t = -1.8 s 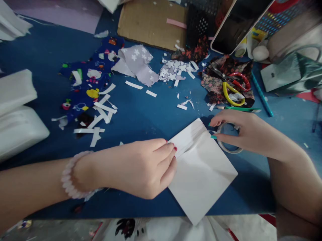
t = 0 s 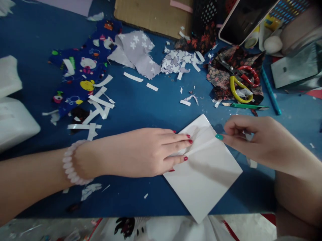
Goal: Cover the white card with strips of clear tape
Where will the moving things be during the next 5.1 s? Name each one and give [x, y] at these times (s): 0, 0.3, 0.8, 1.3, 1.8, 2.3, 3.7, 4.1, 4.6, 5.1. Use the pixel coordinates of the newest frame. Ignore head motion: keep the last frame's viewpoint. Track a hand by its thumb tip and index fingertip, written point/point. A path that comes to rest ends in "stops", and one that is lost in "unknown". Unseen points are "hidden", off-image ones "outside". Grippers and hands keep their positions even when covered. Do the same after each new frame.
roll of tape: [249, 149] [247, 145] [247, 145] [247, 144] [246, 144] [246, 145] [246, 145] [248, 144] [244, 143] [245, 144]
left hand: [174, 166]/[185, 158] [174, 164]/[185, 157] [175, 163]/[184, 158] [174, 163]/[184, 158] [173, 162]/[185, 158] [173, 162]/[184, 158] [175, 165]/[187, 162] [176, 169]/[192, 159] [175, 168]/[191, 158] [179, 157]/[193, 150]
right hand: [222, 135]/[231, 141] [214, 132]/[224, 135] [213, 132]/[222, 135] [212, 132]/[222, 135] [212, 131]/[222, 135] [213, 131]/[222, 135] [213, 130]/[221, 134] [213, 130]/[224, 130] [215, 128]/[215, 129] [216, 129]/[217, 130]

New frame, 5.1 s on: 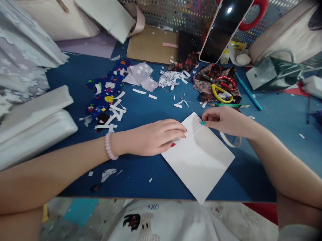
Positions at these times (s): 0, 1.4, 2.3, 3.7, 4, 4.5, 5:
white square card: [198, 156] [207, 142] [176, 126] [174, 123] stops
roll of tape: [230, 133] [302, 171] [209, 163] stops
green craft knife: [229, 105] hidden [223, 106] [221, 139] [220, 143] [222, 145] [222, 146]
right hand: [204, 123]/[205, 125] [294, 161]/[307, 166] [227, 106]/[220, 102] [197, 142]/[196, 139] [197, 142]/[196, 142] [198, 141]/[195, 141] [201, 140]/[197, 139]

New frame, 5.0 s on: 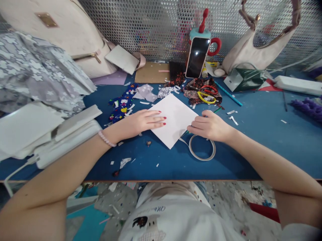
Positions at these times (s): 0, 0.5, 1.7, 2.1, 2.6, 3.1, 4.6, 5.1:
white square card: [171, 120] [171, 120] [165, 103] [162, 95] [184, 143] [187, 144] [191, 145] [191, 145]
roll of tape: [202, 147] [202, 147] [206, 144] [229, 128] [230, 138] [220, 144] [214, 154] [215, 145]
green craft knife: [201, 123] [206, 113] [213, 106] stops
left hand: [150, 123]/[165, 126] [147, 122]/[165, 126] [141, 112]/[155, 111] [135, 98]/[131, 82] [165, 132]/[166, 108] [167, 154]/[178, 137] [186, 145]/[187, 144] [184, 145]/[179, 150]
right hand: [192, 127]/[191, 130] [197, 121]/[196, 121] [192, 136]/[195, 139] [219, 111]/[223, 111] [210, 132]/[214, 128] [203, 138]/[203, 136] [198, 146]/[198, 145] [196, 138]/[203, 140]

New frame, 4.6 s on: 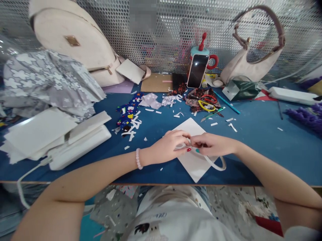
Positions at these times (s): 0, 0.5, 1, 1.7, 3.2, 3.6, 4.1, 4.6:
white square card: [192, 149] [192, 149] [192, 149] [192, 149] [192, 149] [193, 149] [199, 151] [195, 148]
roll of tape: [215, 159] [215, 150] [223, 143] [222, 145] [206, 139] [207, 137] [220, 140] [220, 140]
left hand: [188, 150]/[189, 149] [186, 150]/[182, 155] [185, 155]/[178, 157] [184, 152]/[178, 159] [179, 139]/[186, 140] [173, 135]/[178, 134] [173, 141]/[183, 135] [171, 139]/[177, 137]
right hand: [200, 151]/[200, 150] [198, 143]/[204, 145] [212, 132]/[221, 132] [209, 129]/[208, 132] [193, 137]/[192, 139] [194, 137]/[194, 138] [184, 146]/[182, 149] [182, 143]/[181, 148]

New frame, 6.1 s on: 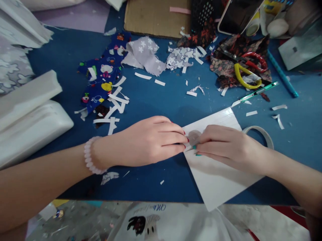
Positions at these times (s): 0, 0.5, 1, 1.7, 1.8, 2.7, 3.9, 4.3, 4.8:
roll of tape: [258, 142] [258, 142] [258, 142] [258, 142] [258, 142] [258, 142] [241, 141] [237, 141] [233, 142]
left hand: [179, 148]/[183, 152] [180, 156]/[176, 159] [178, 157]/[174, 159] [178, 155]/[173, 156] [178, 154]/[172, 156] [178, 157]/[171, 160] [176, 160]/[184, 156] [178, 162]/[183, 155] [176, 165]/[182, 158]
right hand: [202, 152]/[198, 157] [202, 151]/[201, 158] [202, 148]/[201, 157] [201, 147]/[197, 153] [200, 148]/[197, 154] [203, 147]/[198, 155] [221, 139]/[219, 140] [227, 137]/[221, 141] [219, 140]/[229, 145]

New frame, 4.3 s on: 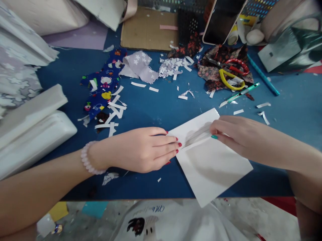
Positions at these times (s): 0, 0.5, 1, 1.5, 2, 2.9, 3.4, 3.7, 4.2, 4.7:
white square card: [209, 157] [209, 157] [209, 157] [209, 157] [211, 153] [215, 160] [211, 159] [210, 159] stops
roll of tape: [228, 138] [224, 139] [225, 138] [224, 138] [224, 137] [247, 152] [247, 163] [242, 168] [248, 174] [253, 170]
left hand: [172, 158]/[177, 153] [171, 162]/[176, 156] [173, 167]/[177, 161] [173, 166]/[178, 160] [173, 161]/[184, 161] [181, 165]/[188, 155] [184, 167]/[190, 156] [184, 167]/[191, 157] [184, 163]/[189, 157] [185, 164]/[188, 157]
right hand: [216, 134]/[212, 138] [210, 138]/[218, 141] [212, 137]/[219, 140] [211, 136]/[220, 140] [211, 136]/[221, 140] [214, 134]/[215, 139] [213, 142]/[225, 148] [213, 146]/[224, 153] [215, 152]/[225, 159] [216, 148]/[228, 155]

